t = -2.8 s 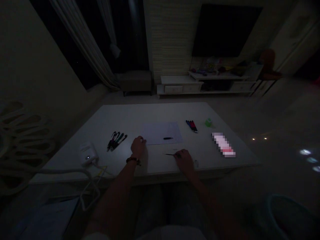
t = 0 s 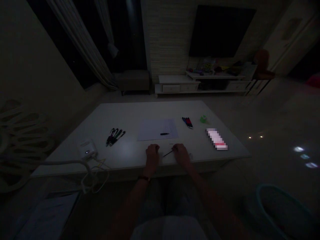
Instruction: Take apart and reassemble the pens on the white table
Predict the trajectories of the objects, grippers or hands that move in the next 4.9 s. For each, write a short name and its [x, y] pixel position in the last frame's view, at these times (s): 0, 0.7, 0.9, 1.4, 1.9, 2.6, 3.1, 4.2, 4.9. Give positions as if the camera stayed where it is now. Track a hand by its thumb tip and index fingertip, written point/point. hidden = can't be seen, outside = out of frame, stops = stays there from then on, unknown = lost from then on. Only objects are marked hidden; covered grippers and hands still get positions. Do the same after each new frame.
thin pen refill: [169, 153] [168, 149] [168, 149] [168, 151] [167, 153] [167, 150] [165, 147] stops
left hand: [158, 148]/[159, 148] [161, 149]/[161, 148] [161, 151]/[163, 148] [162, 154]/[163, 153] [162, 157]/[166, 153] [162, 155]/[165, 153] [159, 153]/[162, 150] stops

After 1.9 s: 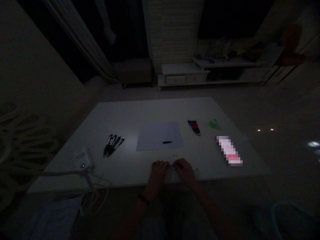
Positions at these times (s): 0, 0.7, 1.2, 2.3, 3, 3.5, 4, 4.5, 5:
black pen grip section: [167, 142] [167, 142] [167, 142] [167, 142] [167, 142] [168, 142] [183, 152] [177, 155] [170, 159]
thin pen refill: [170, 165] [171, 163] [168, 158] [169, 157] [169, 160] [169, 157] [169, 157] [169, 157] hidden
right hand: [175, 164]/[174, 165] [174, 163]/[173, 159] [178, 156]/[176, 155] [175, 157]/[174, 156] [172, 159]/[171, 160] [173, 144]/[172, 142] [185, 153]/[183, 151] [179, 156]/[177, 155] [171, 161]/[170, 158]

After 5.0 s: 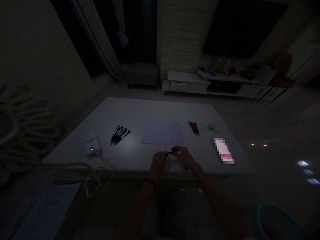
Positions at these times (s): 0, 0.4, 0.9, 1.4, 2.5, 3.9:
black pen grip section: [171, 152] [170, 153] [169, 153] [170, 153] [171, 154] [182, 154]
dark pen barrel: [166, 154] [166, 154] [166, 154] [166, 154] [168, 155] [194, 151]
left hand: [165, 158]/[167, 154] [166, 158]/[168, 155] [166, 158]/[168, 156] [167, 158]/[168, 155] [167, 159]/[169, 156] [175, 155]/[176, 158]
right hand: [172, 153]/[171, 151] [170, 151]/[172, 156] [172, 151]/[174, 159] [172, 150]/[174, 157] [173, 151]/[176, 161] [195, 149]/[192, 149]

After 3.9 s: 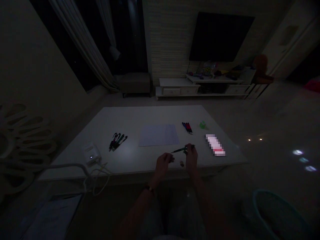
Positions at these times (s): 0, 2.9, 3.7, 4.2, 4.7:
left hand: [170, 153]/[172, 157] [153, 151]/[152, 145] [136, 147]/[136, 145] [117, 145]/[115, 146] [120, 142]/[119, 146]

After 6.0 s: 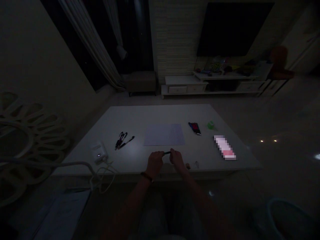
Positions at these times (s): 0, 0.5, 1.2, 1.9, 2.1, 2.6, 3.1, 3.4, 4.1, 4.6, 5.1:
black pen grip section: [169, 153] [168, 152] [168, 153] [168, 152] [169, 152] [171, 151] [185, 146] [175, 148] [174, 148] [173, 145] [173, 145]

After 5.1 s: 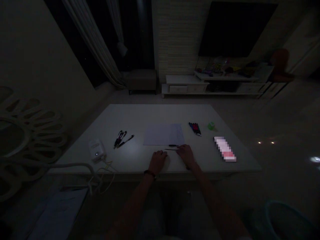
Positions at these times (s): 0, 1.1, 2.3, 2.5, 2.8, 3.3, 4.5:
right hand: [179, 151]/[178, 149] [209, 168]/[208, 164] [178, 151]/[176, 151] [175, 152]/[173, 152] [173, 153]/[171, 153] [177, 148]/[175, 147] [173, 148]/[171, 148]

